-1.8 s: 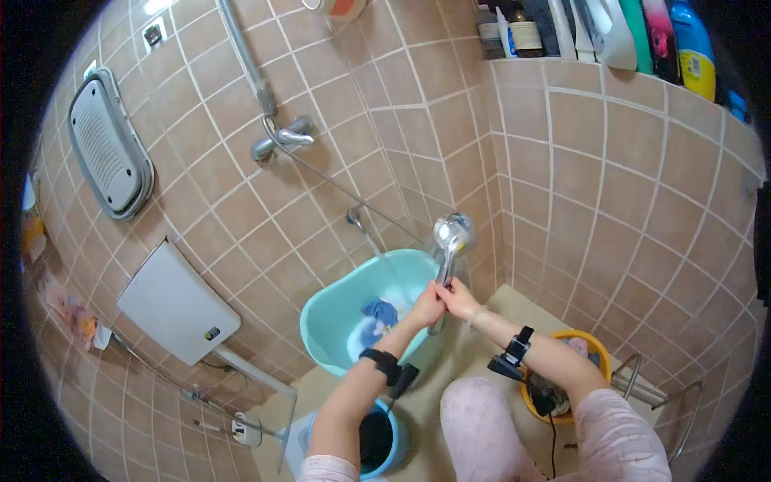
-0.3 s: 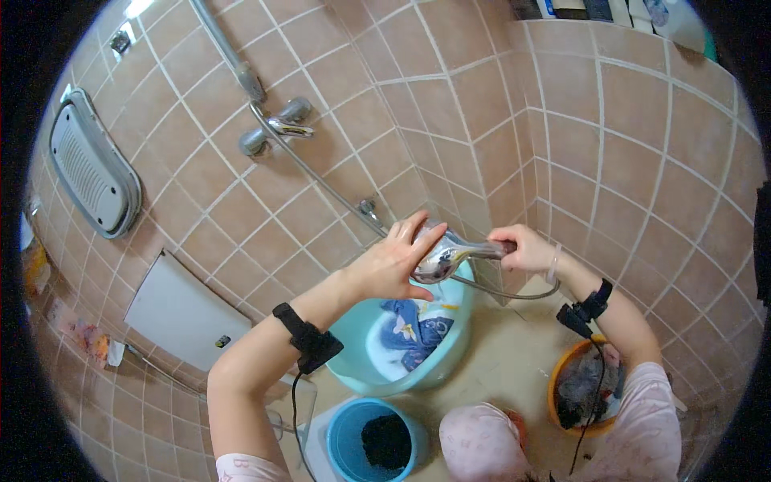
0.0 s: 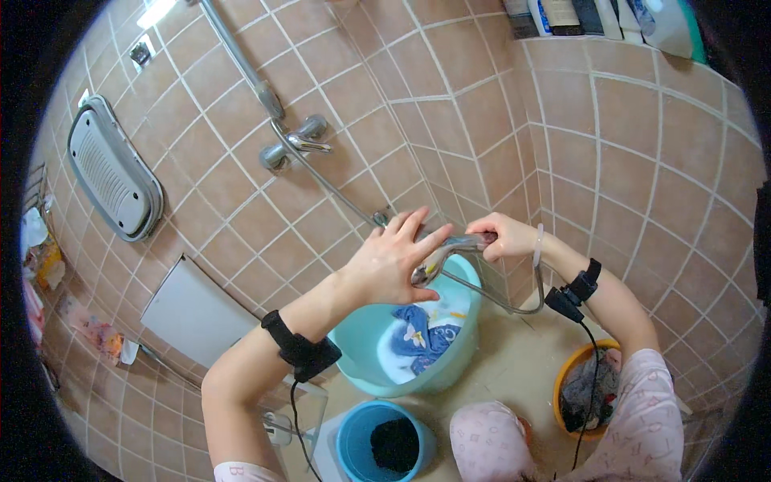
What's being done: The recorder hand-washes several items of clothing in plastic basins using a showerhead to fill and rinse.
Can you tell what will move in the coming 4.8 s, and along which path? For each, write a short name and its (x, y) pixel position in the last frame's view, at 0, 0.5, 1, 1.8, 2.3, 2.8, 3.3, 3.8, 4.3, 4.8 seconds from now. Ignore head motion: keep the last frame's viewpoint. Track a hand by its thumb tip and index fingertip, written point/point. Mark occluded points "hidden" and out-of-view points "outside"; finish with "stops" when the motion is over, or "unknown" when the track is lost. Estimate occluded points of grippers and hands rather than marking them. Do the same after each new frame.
chrome shower head: (443, 253) (337, 146) (236, 150) (250, 150) (253, 165) (255, 148) (252, 155) stops
metal shower hose: (500, 304) (458, 285) (371, 247) (373, 265) (374, 263) (399, 281) (392, 271) (392, 271) (402, 282) (394, 216)
left hand: (427, 289)/(444, 225) (335, 181)/(318, 143) (236, 152)/(227, 156) (250, 167)/(238, 156) (246, 183)/(234, 166) (245, 160)/(234, 152) (259, 198)/(231, 192) (366, 368)/(353, 365) (366, 374)/(357, 375) (361, 371)/(351, 371)
right hand: (487, 256)/(475, 248) (512, 272)/(512, 224) (577, 369)/(582, 340) (573, 388)/(574, 375) (555, 388)/(555, 379) (561, 393)/(560, 386) (559, 382)/(558, 376) (432, 297)/(427, 289) (393, 290)/(391, 280) (415, 198)/(418, 196)

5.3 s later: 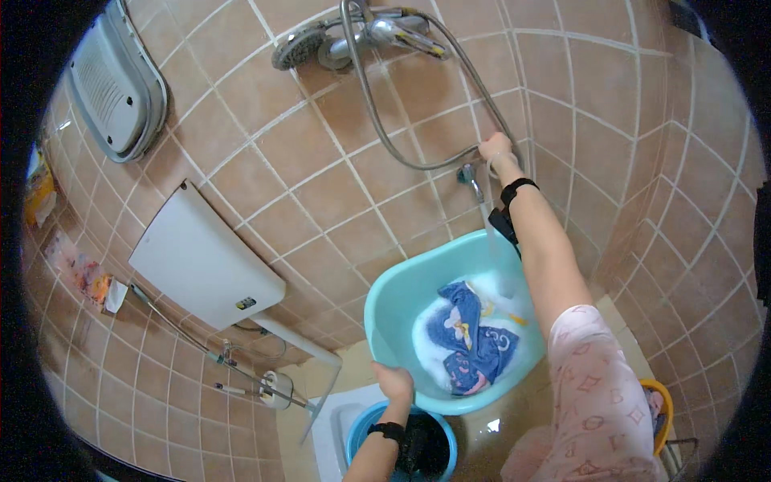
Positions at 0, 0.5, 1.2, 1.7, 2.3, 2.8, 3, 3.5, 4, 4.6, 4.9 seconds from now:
metal shower hose: (452, 160) (491, 208) (491, 208) (501, 225) (502, 150) (405, 94) (387, 155) (433, 186) stops
left hand: (396, 368)/(380, 362) (386, 366)/(372, 361) (414, 361)/(397, 354) (425, 366)/(419, 371) (428, 366)/(423, 373) (427, 366)/(424, 370) (427, 367)/(424, 370) (425, 370)/(423, 373) (418, 361)/(411, 365) (416, 378)/(414, 373) (428, 448)/(415, 432)
right hand: (483, 145)/(487, 144) (508, 168)/(507, 170) (661, 427)/(658, 425) (518, 232)/(526, 222) (527, 82)/(528, 84) (362, 23)/(359, 16) (370, 39)/(370, 36) (413, 18)/(416, 15) (654, 389)/(652, 385) (628, 428)/(653, 420) (656, 424)/(665, 412)

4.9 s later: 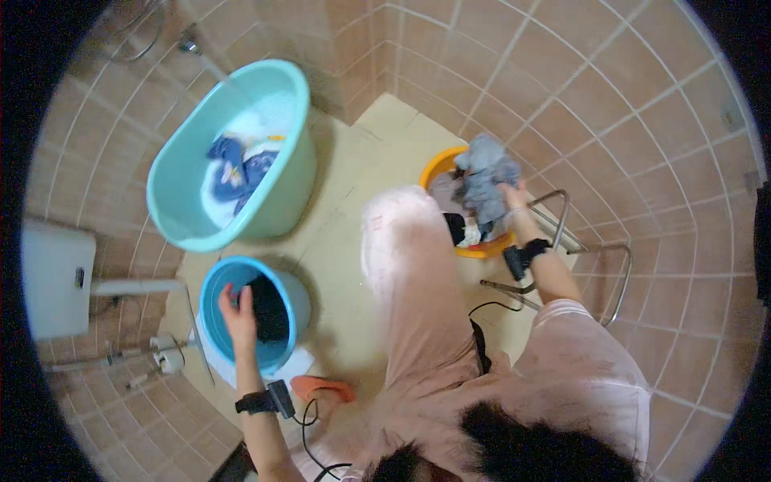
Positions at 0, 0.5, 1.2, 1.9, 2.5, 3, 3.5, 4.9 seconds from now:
blue plastic bucket: (255, 313) (274, 319) (292, 328) stops
blue-gray bundled garment: (485, 177) (416, 109) (238, 377) (226, 393) (217, 405) (232, 370) (272, 333) (289, 303)
small black garment: (453, 227) hidden hidden (457, 183) (296, 342) hidden hidden hidden
taupe garment: (445, 190) (445, 190) (445, 190) (445, 190) (445, 190) (445, 190) (462, 191) (530, 98)
left hand: (249, 292)/(234, 285) (334, 337)/(318, 326) (215, 399)/(208, 370) unknown
right hand: (496, 184)/(503, 173) (475, 115)/(443, 109) (384, 202)/(375, 169) (468, 162)/(467, 162) (354, 207)/(349, 199) (503, 182)/(506, 179) (464, 220)/(489, 184) (669, 157)/(676, 117)

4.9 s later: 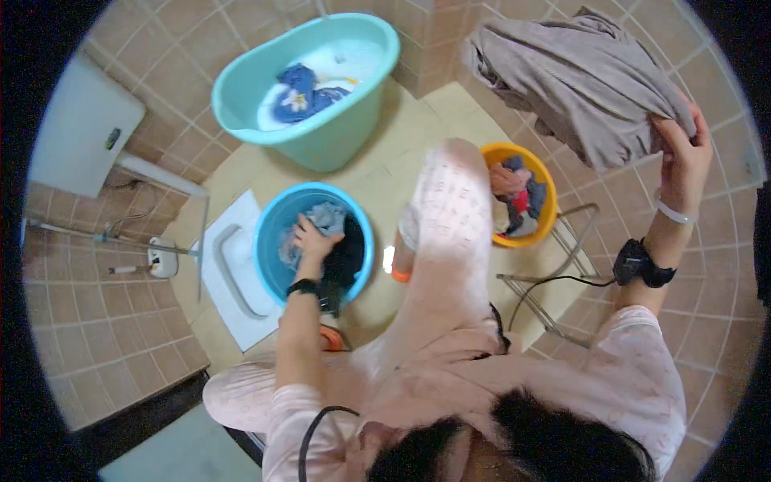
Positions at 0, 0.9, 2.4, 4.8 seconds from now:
blue-gray bundled garment: (313, 233) (293, 252) hidden (205, 270)
taupe garment: (578, 87) (366, 210) (211, 253) (195, 287)
dark gray garment: (530, 196) (530, 196) (507, 206) (271, 119)
left hand: (339, 236)/(301, 217) (332, 232)/(323, 223) (199, 259)/(181, 267) (153, 321)/(155, 303)
right hand: (661, 116)/(667, 97) (407, 203)/(416, 183) (509, 212)/(516, 204) (294, 63)/(290, 34)

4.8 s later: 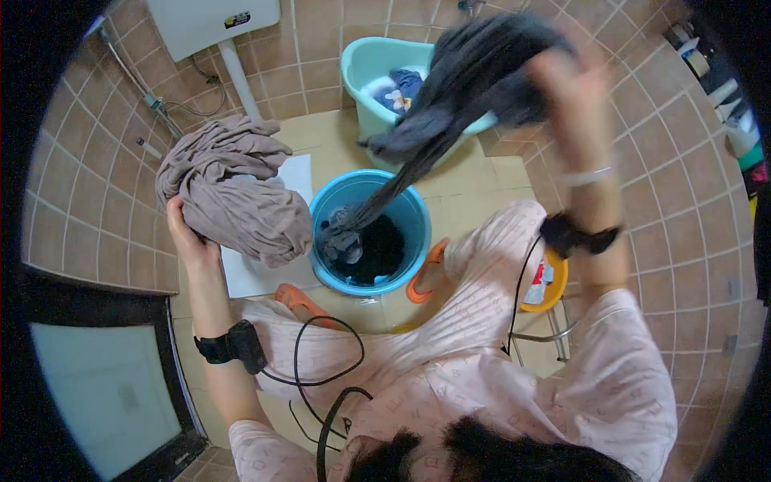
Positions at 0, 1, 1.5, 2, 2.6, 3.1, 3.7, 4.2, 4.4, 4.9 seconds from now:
orange plastic basin: (545, 280) (545, 280) (538, 261) (553, 243) (608, 139) (436, 177) (416, 203) (400, 190) (425, 151) (525, 89)
blue-gray bundled garment: (255, 183) (361, 205) (347, 204) (349, 211) (349, 211) (349, 211) hidden hidden hidden hidden
taupe garment: (235, 193) (376, 237) (351, 242) (353, 248) (353, 248) (353, 248) hidden hidden hidden hidden
dark gray garment: (470, 84) (381, 269) (381, 269) (381, 269) (381, 269) (381, 269) hidden hidden hidden hidden
pile of pink, red and cream clothes: (538, 282) (538, 282) (535, 262) (550, 243) (606, 146) (433, 184) (342, 237) (345, 238) (345, 238) (364, 229)
left hand: (175, 194)/(187, 179) (359, 243)/(352, 206) (359, 239)/(353, 218) (345, 207)/(341, 211) (430, 172)/(419, 162) (417, 251)/(409, 237) (433, 262)/(437, 259) (448, 259)/(456, 251) (450, 254)/(457, 254) (386, 254)/(380, 231)
right hand: (537, 64)/(539, 44) (597, 244)/(595, 243) (524, 298)/(523, 298) (536, 275)/(538, 277) (650, 202)/(645, 198) (497, 126)/(505, 131) (347, 155)/(363, 147) (386, 153)/(395, 136) (483, 84)/(479, 73) (617, 116)/(615, 108)

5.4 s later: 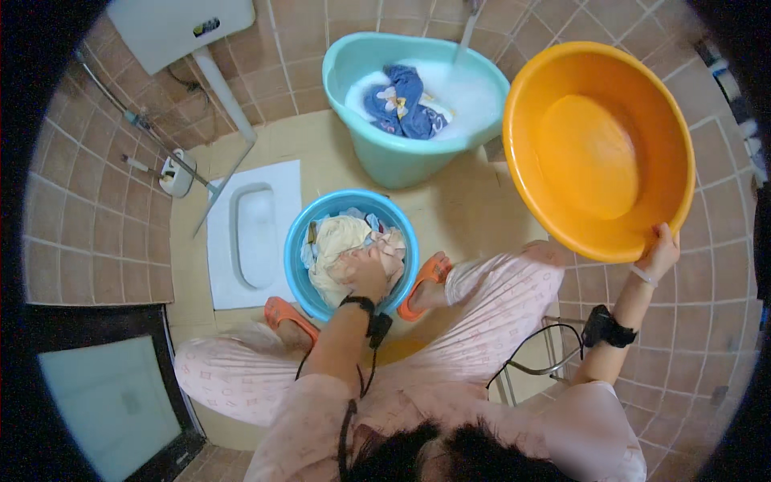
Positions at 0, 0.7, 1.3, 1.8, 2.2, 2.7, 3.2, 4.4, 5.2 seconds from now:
blue plastic bucket: (352, 254) (341, 257) (347, 256) (357, 254) (336, 279) (196, 328) (169, 353) (177, 277) (177, 277)
orange plastic basin: (599, 152) (514, 230) (525, 198) (519, 197) stops
pile of pink, red and cream clothes: (352, 254) (345, 260) (352, 256) (360, 258) (336, 286) (193, 329) (156, 353) hidden (175, 272)
left hand: (391, 275)/(372, 251) (291, 278)/(279, 273) (290, 289)/(285, 282) (303, 272)/(300, 275) (284, 299)/(283, 302) (186, 377)/(199, 368) (150, 309)/(158, 303) (418, 167)/(413, 159) (428, 172)/(424, 164)
right hand: (659, 222)/(663, 213) (553, 241)/(551, 240) (518, 225)/(516, 227) (549, 244)/(542, 244) (537, 219)/(532, 222) (530, 155)/(526, 154) (435, 151)/(444, 129) (482, 103)/(481, 103) (484, 11)/(492, 8)

